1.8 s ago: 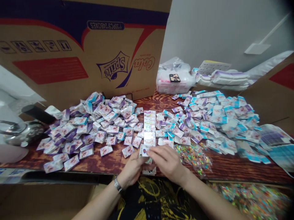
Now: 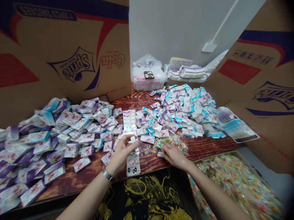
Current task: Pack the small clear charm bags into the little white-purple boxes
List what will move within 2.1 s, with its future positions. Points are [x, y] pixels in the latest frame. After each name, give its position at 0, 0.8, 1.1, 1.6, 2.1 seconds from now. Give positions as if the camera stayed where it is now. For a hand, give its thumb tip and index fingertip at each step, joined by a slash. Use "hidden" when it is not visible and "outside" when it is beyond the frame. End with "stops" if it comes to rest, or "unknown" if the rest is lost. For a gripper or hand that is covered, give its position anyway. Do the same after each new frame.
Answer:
small white-purple box: [133, 141] [127, 157] stops
printed sticker strip: [160, 155] [135, 151] [132, 153] hidden hidden
small clear charm bag: [163, 147] [144, 151] [134, 154] hidden hidden
left hand: [139, 141]/[136, 137] [127, 147]/[130, 152] [127, 150]/[129, 154] [126, 154]/[126, 148] [129, 163]/[130, 150]
right hand: [162, 153]/[163, 154] [141, 160]/[132, 159] [137, 155]/[135, 151] [135, 155]/[134, 152] [134, 153]/[133, 152]

